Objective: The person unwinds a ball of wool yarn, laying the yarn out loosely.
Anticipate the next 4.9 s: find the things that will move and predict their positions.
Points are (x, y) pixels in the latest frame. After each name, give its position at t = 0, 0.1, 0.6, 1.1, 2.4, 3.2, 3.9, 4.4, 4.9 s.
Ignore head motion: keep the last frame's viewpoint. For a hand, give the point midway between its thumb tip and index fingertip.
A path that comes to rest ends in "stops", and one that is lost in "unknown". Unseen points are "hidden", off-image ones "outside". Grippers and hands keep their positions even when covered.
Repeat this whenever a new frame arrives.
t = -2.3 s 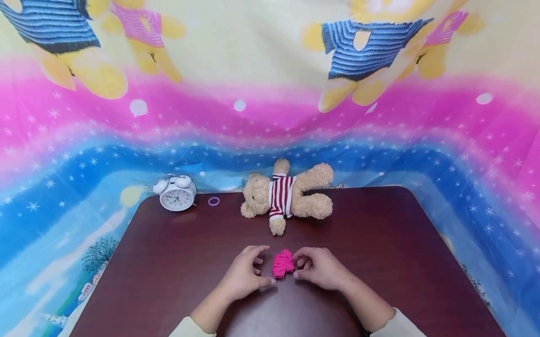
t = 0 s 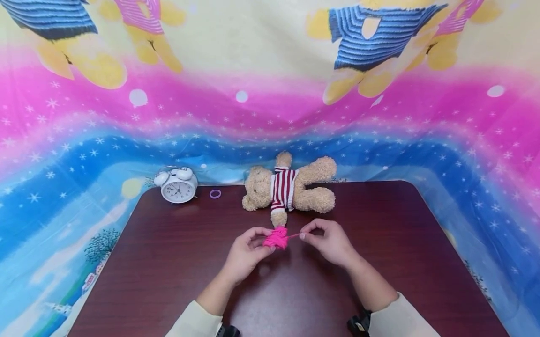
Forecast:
pink ball of wool yarn: (277, 239) (275, 239) (271, 243) (261, 232) (247, 235) (237, 236) (232, 236) (231, 231) (213, 229)
left hand: (269, 241) (267, 241) (263, 239) (249, 230) (246, 230) (235, 228) (233, 226) (229, 228) (211, 224)
right hand: (297, 234) (301, 229) (313, 217) (320, 217) (355, 207) (388, 205) (420, 198) (440, 195) (445, 197)

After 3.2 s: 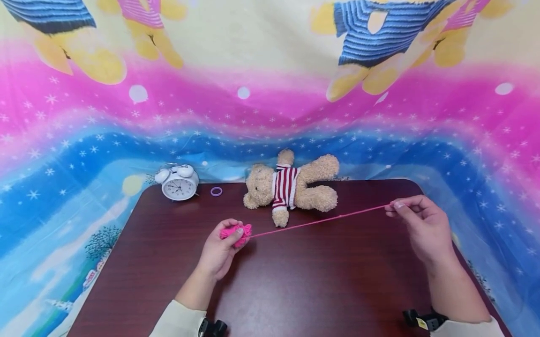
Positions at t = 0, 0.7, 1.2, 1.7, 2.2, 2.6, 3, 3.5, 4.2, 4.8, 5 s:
pink ball of wool yarn: (238, 235) (233, 235) (232, 229) (214, 227) (191, 228) (173, 228) (180, 226) (188, 222) (199, 222) (209, 220) (212, 219)
left hand: (236, 226) (234, 224) (230, 227) (211, 222) (189, 222) (171, 219) (177, 220) (185, 218) (194, 217) (203, 216) (206, 216)
right hand: (392, 204) (425, 198) (446, 195) (450, 197) (455, 194) (440, 200) (408, 216) (392, 221) (374, 227) (359, 214) (353, 210)

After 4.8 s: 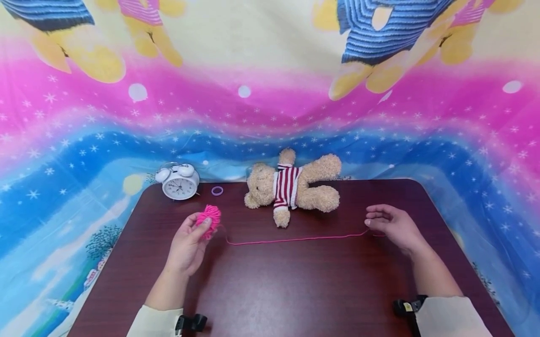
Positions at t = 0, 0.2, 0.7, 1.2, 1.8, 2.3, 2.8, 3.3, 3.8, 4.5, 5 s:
pink ball of wool yarn: (209, 220) (213, 219) (219, 219) (230, 219) (243, 221) (249, 221) (245, 221) (236, 222) (227, 225) (220, 229) (215, 225)
left hand: (203, 216) (207, 216) (215, 214) (228, 214) (241, 215) (247, 216) (243, 215) (234, 215) (224, 215) (220, 219) (215, 218)
right hand: (362, 215) (355, 211) (335, 211) (309, 217) (273, 228) (256, 231) (258, 231) (269, 230) (283, 227) (306, 220) (329, 212)

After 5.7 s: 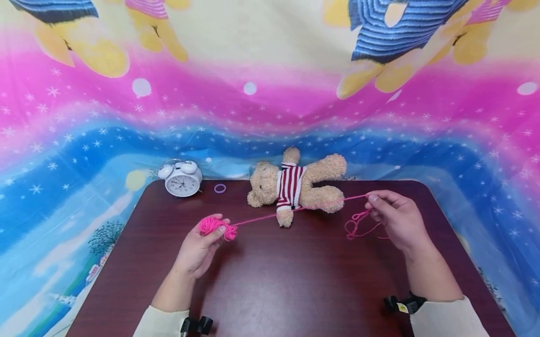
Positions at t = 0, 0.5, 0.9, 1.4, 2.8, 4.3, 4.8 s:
pink ball of wool yarn: (218, 227) (208, 226) (202, 227) (191, 227) (163, 230) (169, 229) (176, 228)
left hand: (219, 221) (210, 219) (203, 218) (192, 218) (166, 221) (172, 218) (178, 217)
right hand: (363, 198) (394, 198) (420, 199) (441, 202) (464, 205) (410, 221) (395, 215)

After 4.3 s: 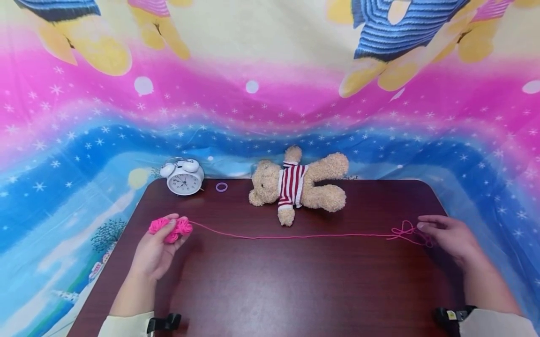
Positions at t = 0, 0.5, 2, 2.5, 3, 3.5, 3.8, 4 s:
pink ball of wool yarn: (171, 227) (178, 227) (212, 223) (220, 221) (230, 223) (236, 224) stops
left hand: (174, 217) (180, 216) (211, 214) (220, 214) (230, 214) stops
right hand: (412, 221) (397, 214) (320, 205) (292, 212) (258, 224) (243, 232) (243, 231) (250, 224)

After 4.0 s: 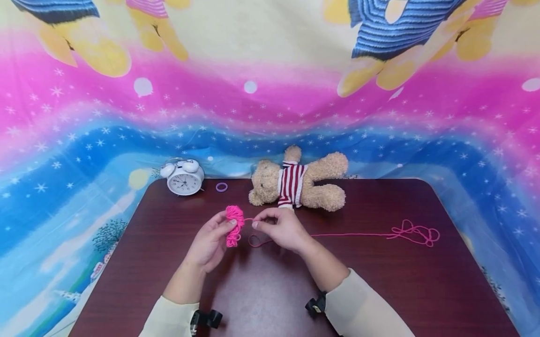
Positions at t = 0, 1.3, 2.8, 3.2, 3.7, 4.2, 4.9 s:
pink ball of wool yarn: (235, 225) (230, 230) (222, 232) (213, 229) (203, 229) (195, 230) (182, 230)
left hand: (233, 216) (229, 221) (221, 223) (210, 222) (202, 218) (194, 218) (180, 218)
right hand: (249, 224) (290, 185) (348, 167) (369, 172) (404, 180) (441, 184) (463, 190)

